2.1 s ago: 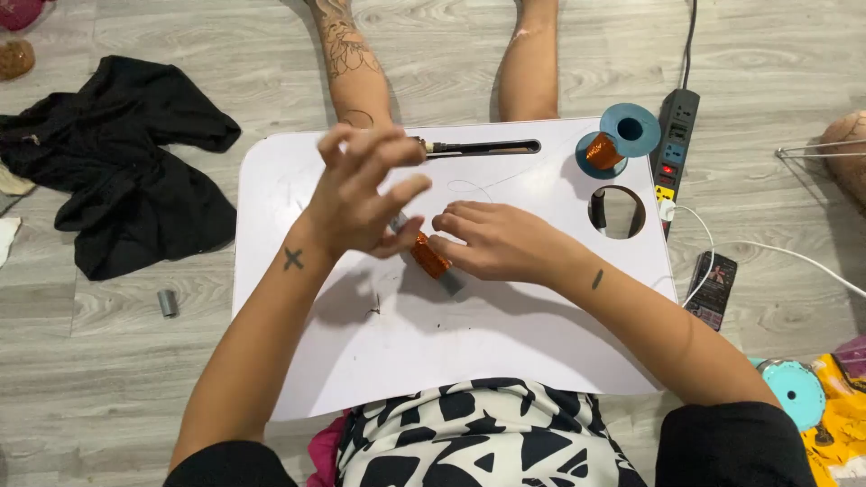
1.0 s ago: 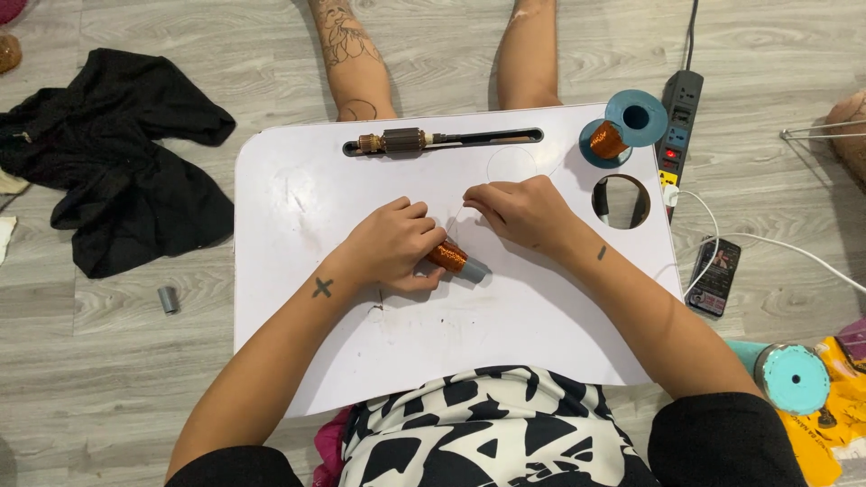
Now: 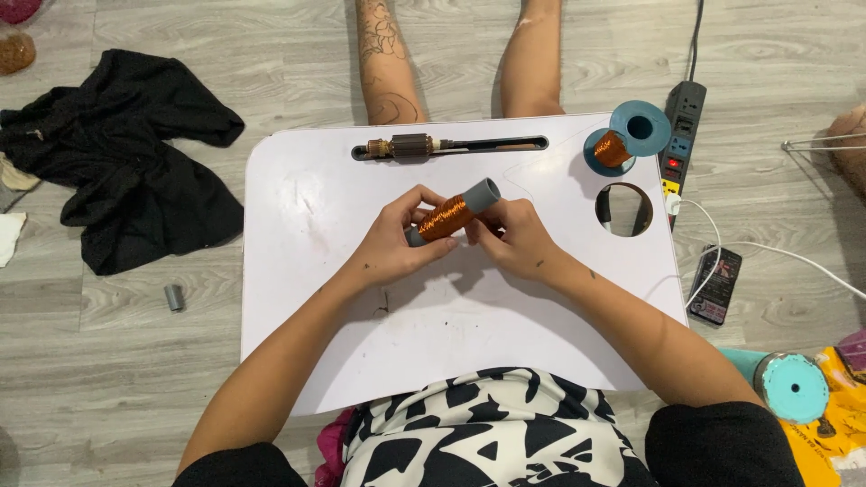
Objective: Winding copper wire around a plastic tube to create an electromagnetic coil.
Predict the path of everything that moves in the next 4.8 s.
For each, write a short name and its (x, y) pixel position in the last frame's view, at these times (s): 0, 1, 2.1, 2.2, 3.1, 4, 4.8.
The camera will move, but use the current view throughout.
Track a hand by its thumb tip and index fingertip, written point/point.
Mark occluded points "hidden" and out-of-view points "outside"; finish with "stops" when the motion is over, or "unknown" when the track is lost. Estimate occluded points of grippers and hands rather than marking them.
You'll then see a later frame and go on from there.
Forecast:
grey plastic tube with copper coil: (451, 215) (440, 213) (455, 226) (461, 244) (443, 199) (450, 238) (439, 194)
blue spool of copper wire: (625, 141) (625, 141) (583, 139) (582, 141) (561, 150) (547, 149) (516, 155)
left hand: (454, 242)/(451, 205) (420, 218)/(424, 192) (441, 244)/(444, 215) (442, 251)/(448, 232) (438, 206)/(458, 191) (446, 256)/(449, 215) (446, 205)/(421, 184)
right hand: (468, 218)/(467, 224) (461, 238)/(465, 235) (468, 227)/(470, 224) (466, 232)/(459, 222) (467, 228)/(463, 223) (472, 214)/(460, 209) (446, 231)/(443, 221)

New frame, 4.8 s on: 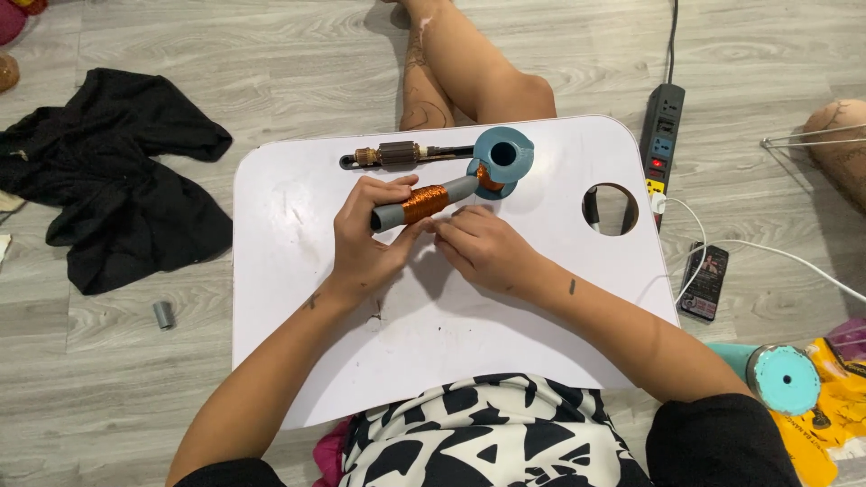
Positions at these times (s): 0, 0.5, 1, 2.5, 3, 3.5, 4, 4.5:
grey plastic tube with copper coil: (425, 203) (423, 214) (434, 225) (426, 225) (416, 224) (349, 199) (228, 190) (306, 207)
blue spool of copper wire: (498, 164) (496, 164) (496, 164) (496, 164) (492, 168) (509, 177) (573, 151) (574, 150)
left hand: (433, 214)/(407, 195) (430, 227)/(405, 186) (431, 227)/(432, 172) (429, 228)/(436, 181) (427, 233)/(427, 178) (367, 207)/(367, 152) (246, 192)/(241, 139) (327, 219)/(332, 155)
right hand: (434, 240)/(431, 230) (441, 233)/(440, 224) (453, 222)/(447, 213) (449, 226)/(447, 221) (494, 168)/(502, 169) (498, 165)/(544, 192) (569, 125)/(596, 163) (550, 137)/(572, 147)

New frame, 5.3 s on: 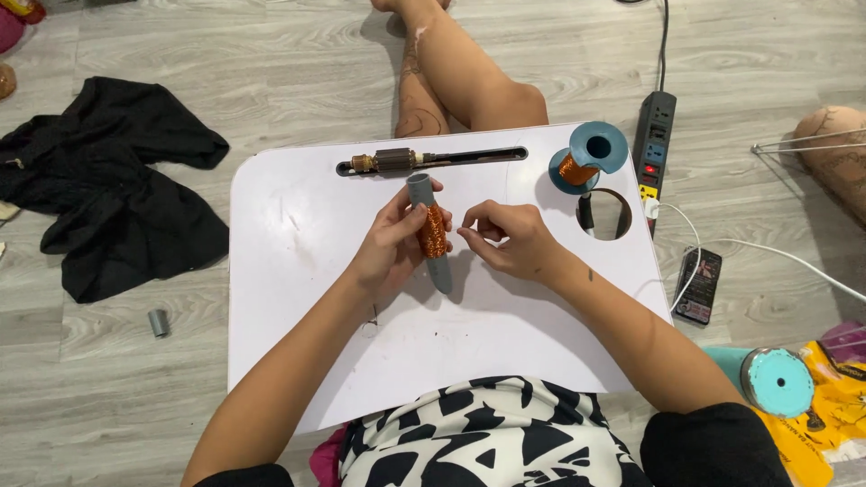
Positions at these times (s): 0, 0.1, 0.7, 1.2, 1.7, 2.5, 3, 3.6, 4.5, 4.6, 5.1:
grey plastic tube with copper coil: (432, 231) (433, 236) (453, 225) (461, 245) (436, 199) (437, 208) (428, 210) (429, 232) stops
blue spool of copper wire: (586, 158) (586, 158) (586, 158) (586, 158) (554, 162) (503, 168) stops
left hand: (424, 201)/(440, 187) (425, 207)/(441, 192) (429, 230)/(421, 202) (440, 252)/(438, 220) (424, 213)/(411, 188) (418, 219)/(404, 193) (421, 214)/(417, 178) (431, 220)/(428, 179) (434, 213)/(441, 182) (429, 213)/(435, 183) (439, 219)/(443, 192)
right hand: (465, 226)/(466, 223) (467, 227)/(465, 224) (448, 241)/(434, 235) (488, 191)/(477, 196) (447, 243)/(442, 240) (439, 256)/(434, 251) (451, 244)/(444, 240) (461, 229)/(455, 221) stops

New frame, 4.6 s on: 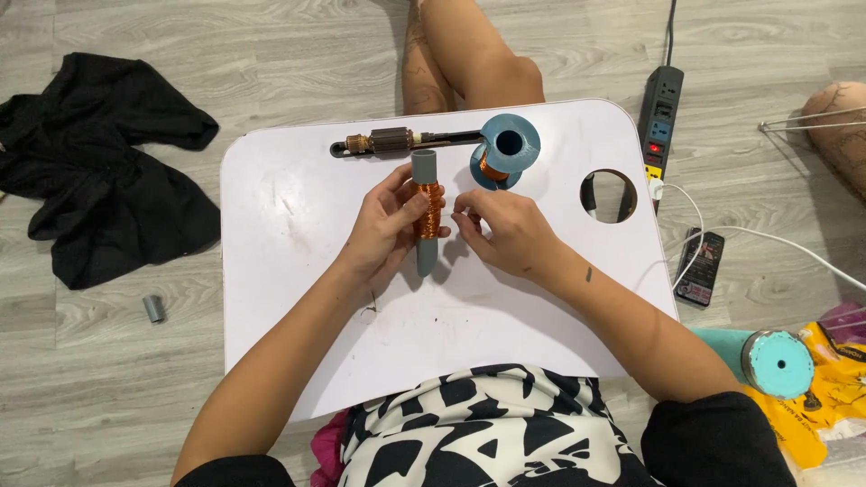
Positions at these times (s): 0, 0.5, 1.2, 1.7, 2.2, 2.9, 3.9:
grey plastic tube with copper coil: (428, 211) (431, 210) (437, 207) (433, 204) (421, 202) (361, 171) (154, 164)
blue spool of copper wire: (503, 153) (503, 153) (503, 153) (503, 153) (499, 154) (506, 161) (609, 127)
left hand: (427, 194)/(433, 161) (438, 200)/(443, 172) (430, 198)/(446, 175) (444, 205)/(454, 182) (435, 213)/(440, 182) (380, 185)/(383, 147) (186, 181)/(180, 139)
right hand: (460, 215)/(455, 203) (461, 216)/(458, 207) (462, 213)/(459, 204) (457, 219)/(452, 207) (509, 155)/(506, 151) (490, 136)/(527, 176) (608, 88)/(621, 140)

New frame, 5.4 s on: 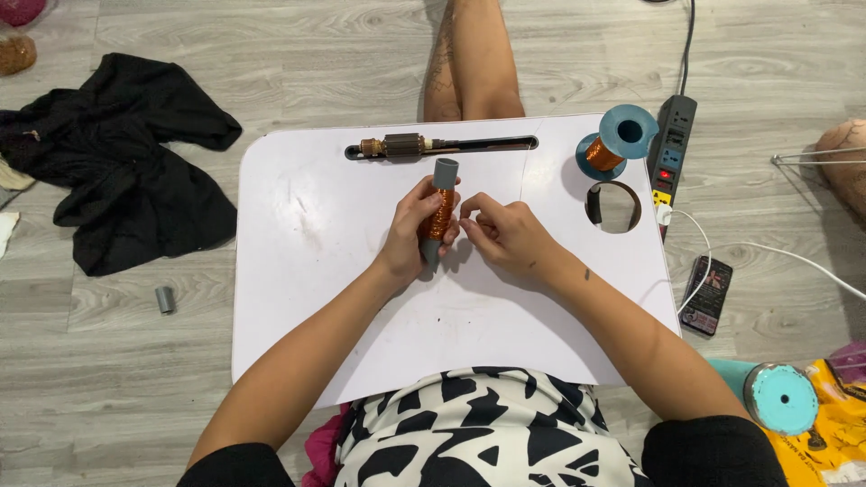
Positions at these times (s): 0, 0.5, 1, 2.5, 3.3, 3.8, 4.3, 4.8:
grey plastic tube with copper coil: (438, 214) (445, 203) (451, 200) (456, 184) (463, 203) (479, 199) (455, 207) (457, 239)
left hand: (437, 191)/(458, 181) (452, 190)/(467, 176) (457, 193)/(464, 169) (471, 181)/(471, 152) (466, 205)/(468, 168) (473, 200)/(472, 157) (454, 210)/(451, 182) (457, 240)/(451, 214)
right hand: (466, 220)/(462, 219) (470, 210)/(463, 209) (474, 204)/(465, 199) (489, 190)/(481, 180) (497, 189)/(494, 179) (489, 205)/(484, 220) (492, 224)/(486, 221) (493, 253)/(490, 249)

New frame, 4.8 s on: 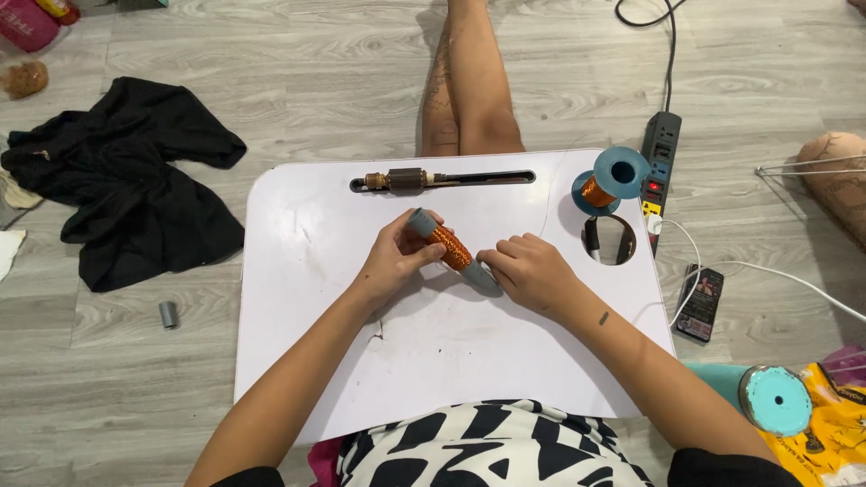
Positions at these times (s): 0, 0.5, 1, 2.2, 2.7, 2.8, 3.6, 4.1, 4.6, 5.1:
grey plastic tube with copper coil: (452, 249) (456, 261) (461, 272) (470, 263) (473, 263) (474, 264) (481, 231) (485, 265) (467, 228) (469, 249)
left hand: (452, 250)/(445, 225) (452, 260)/(450, 234) (458, 272)/(460, 249) (461, 270)/(464, 234) (465, 270)/(469, 229) (465, 271)/(469, 229) (476, 245)/(460, 213) (475, 275)/(467, 235) (459, 240)/(446, 211) (462, 264)/(455, 234)
right hand: (487, 262)/(484, 258) (491, 264)/(485, 262) (528, 238)/(512, 237) (528, 236)/(505, 231) (526, 231)/(502, 223) (526, 232)/(500, 223) (498, 288)/(490, 290) (493, 235)/(480, 241) (490, 261)/(484, 261) (498, 243)/(496, 247)

